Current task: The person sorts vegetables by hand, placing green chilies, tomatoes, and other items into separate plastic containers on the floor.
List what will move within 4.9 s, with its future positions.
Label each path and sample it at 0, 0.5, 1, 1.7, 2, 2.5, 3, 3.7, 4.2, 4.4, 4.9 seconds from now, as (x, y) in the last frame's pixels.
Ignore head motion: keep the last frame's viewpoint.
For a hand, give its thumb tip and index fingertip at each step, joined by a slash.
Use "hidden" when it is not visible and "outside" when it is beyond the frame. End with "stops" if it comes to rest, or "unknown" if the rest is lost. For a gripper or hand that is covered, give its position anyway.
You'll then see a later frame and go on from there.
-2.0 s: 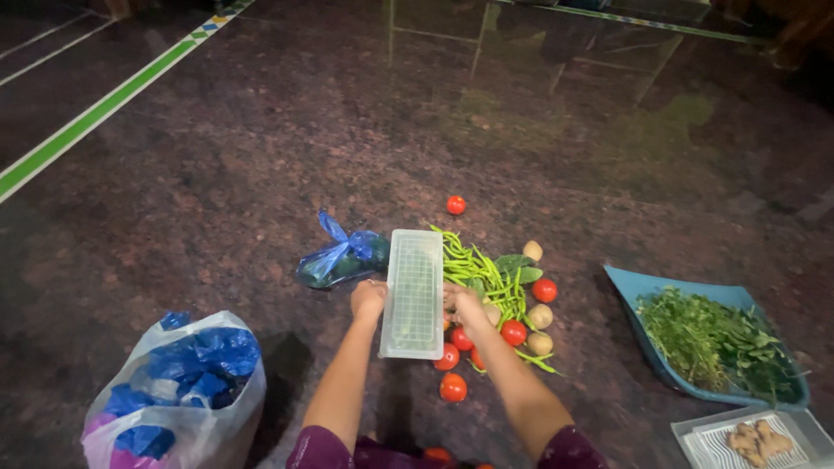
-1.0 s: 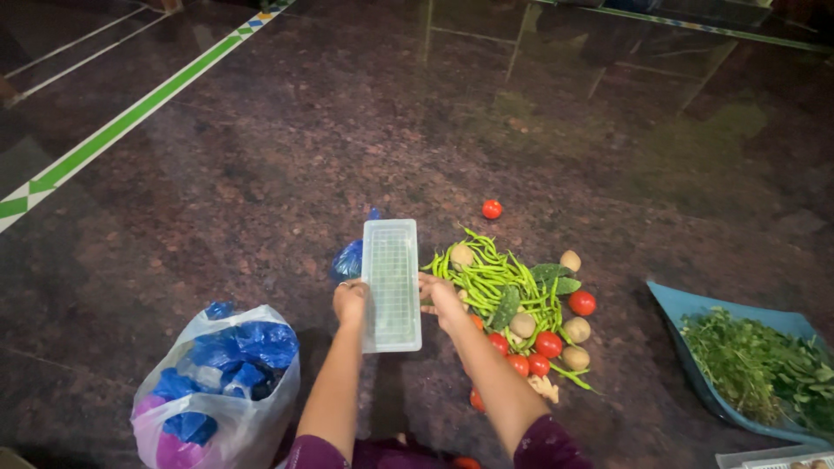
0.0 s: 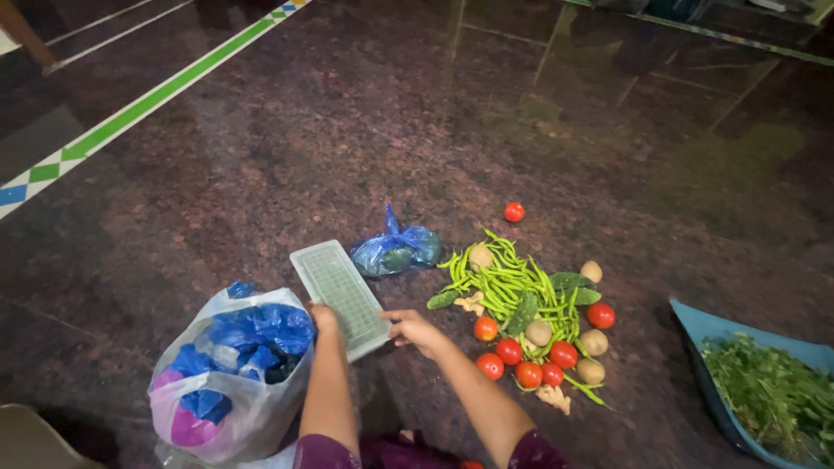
translucent lidded rectangular container: (341, 298) (353, 292) (367, 282) (372, 276) stops
left hand: (332, 298)/(332, 293) (341, 299)/(344, 290) (357, 297)/(351, 285) (366, 301)/(347, 278) (365, 287)/(358, 278) (376, 296)/(368, 280) (384, 297)/(375, 289) (384, 298)/(377, 289) (381, 296)/(374, 284) (380, 294)/(373, 286) (381, 296)/(375, 291)
right hand: (391, 336)/(378, 317) (404, 330)/(390, 311) (408, 327)/(398, 305) (417, 331)/(404, 302) (419, 331)/(404, 302) (415, 329)/(404, 303) (415, 331)/(404, 302) (414, 330)/(404, 301) (422, 335)/(407, 305) (428, 343)/(410, 313) (459, 332)/(448, 308)

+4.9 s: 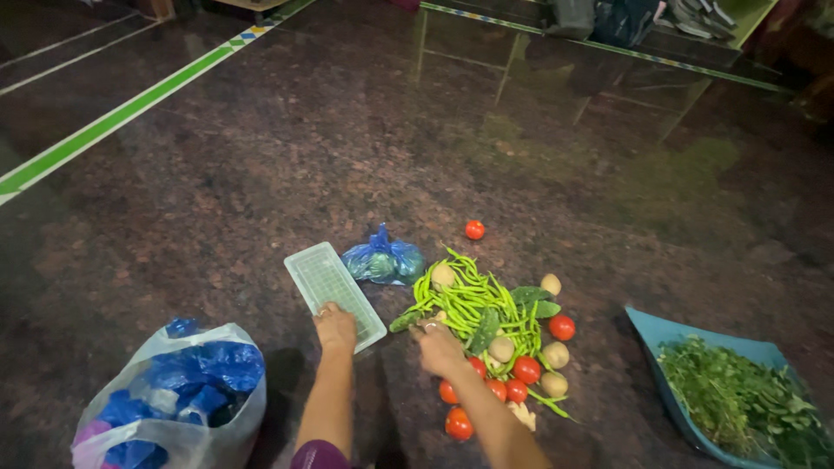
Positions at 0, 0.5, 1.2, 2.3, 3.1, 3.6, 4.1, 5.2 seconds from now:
left hand: (345, 319)/(339, 314) (350, 322)/(346, 319) (403, 313)/(400, 311) (512, 349)/(509, 347) (593, 374)/(594, 369) (637, 397)/(642, 388) (669, 426)/(675, 419) outside
right hand: (425, 349)/(412, 326) (466, 345)/(453, 325) (510, 360)/(501, 338) (587, 392)/(575, 368) (651, 415)/(642, 395) (700, 446)/(685, 418) outside/(730, 456) outside

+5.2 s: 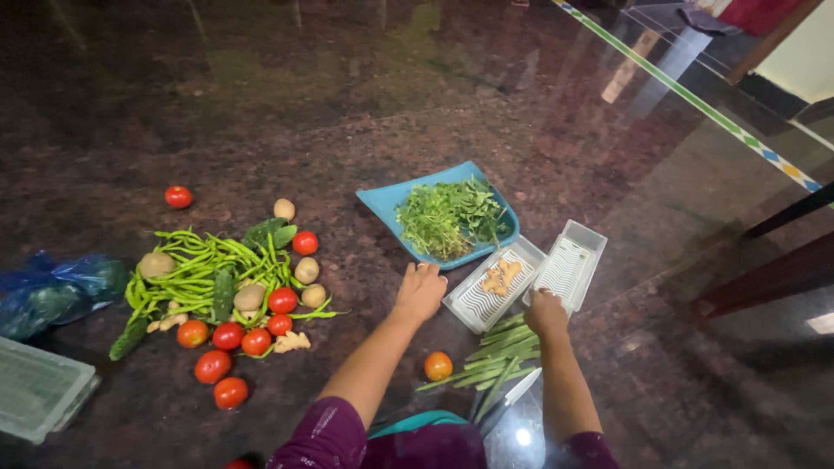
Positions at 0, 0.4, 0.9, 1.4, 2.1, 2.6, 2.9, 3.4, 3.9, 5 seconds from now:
open clear container with white slotted insert: (568, 268) (572, 267) (571, 267) (570, 276) (573, 247) (516, 225) (484, 220) (430, 223) (400, 235) (374, 264)
left hand: (434, 289)/(437, 286) (460, 294)/(460, 293) (461, 296)/(462, 295) (454, 298)/(456, 296) (452, 284)/(455, 281) (444, 260)/(444, 255) (441, 250)/(438, 247) (418, 251)/(408, 244) (387, 264)/(382, 258) (366, 286)/(356, 286)
right hand: (525, 303)/(529, 291) (560, 301)/(572, 288) (568, 291)/(579, 291) (573, 300)/(593, 302) (584, 281)/(591, 274) (537, 264)/(539, 254) (512, 258)/(513, 248) (468, 258)/(465, 246) (439, 266)/(436, 256) (407, 289)/(406, 280)

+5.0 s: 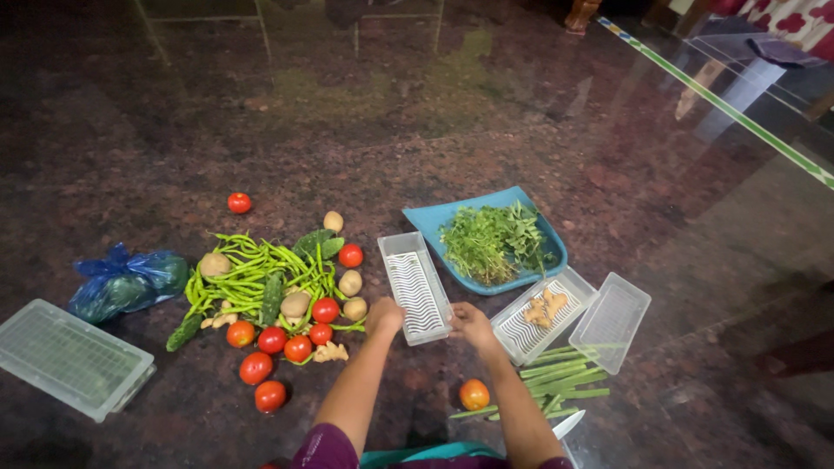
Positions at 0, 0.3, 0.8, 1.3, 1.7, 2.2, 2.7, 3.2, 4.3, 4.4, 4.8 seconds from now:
left hand: (405, 310)/(395, 309) (404, 312)/(393, 312) (408, 315)/(398, 309) (403, 314)/(400, 307) (376, 309)/(371, 301) (343, 302)/(342, 303) (308, 310)/(311, 307) (303, 317)/(302, 313) (289, 317)/(292, 312) (288, 317)/(290, 311) (259, 317)/(261, 312)
right hand: (446, 316)/(445, 306) (441, 319)/(443, 309) (445, 322)/(444, 308) (405, 331)/(445, 295) stops

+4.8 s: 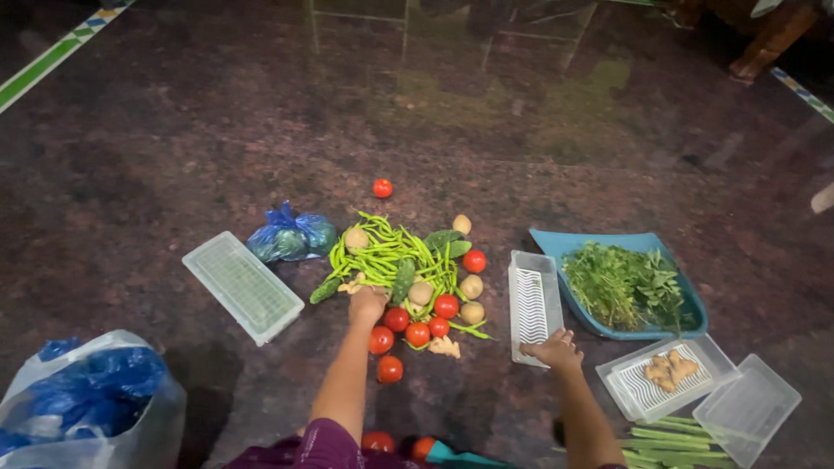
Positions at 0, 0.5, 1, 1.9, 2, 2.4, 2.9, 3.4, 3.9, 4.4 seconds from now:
left hand: (385, 297)/(385, 292) (352, 294)/(353, 292) (334, 292)/(333, 291) (322, 297)/(321, 291) (323, 293)/(320, 289) (321, 283)/(316, 275) (325, 285)/(324, 278) (330, 286)/(331, 282) (335, 289)/(334, 289) (336, 290)/(336, 289)
right hand: (516, 346)/(566, 324) (515, 348)/(566, 327) (480, 319)/(512, 299) (412, 320)/(421, 295) (410, 318)/(415, 290) (380, 275)/(378, 255) (384, 280)/(382, 262) (391, 287)/(389, 270) (412, 295)/(411, 280) (414, 296)/(414, 280)

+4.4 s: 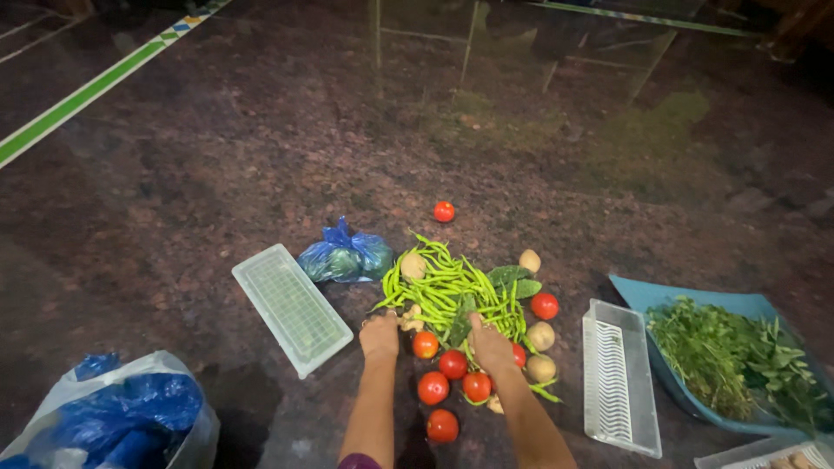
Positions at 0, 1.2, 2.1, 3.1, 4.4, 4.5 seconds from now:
small green bitter gourd: hidden hidden (463, 327) (552, 344) (605, 350) (603, 347)
left hand: (389, 319)/(388, 317) (387, 332)/(385, 322) (456, 330)/(448, 314) (550, 352)/(545, 333) (596, 407)/(597, 366) (600, 409)/(596, 365)
right hand: (473, 336)/(473, 318) (472, 338)/(474, 315) (462, 348)/(471, 331) (558, 365)/(558, 351) (599, 358)/(605, 355) (597, 355)/(605, 353)

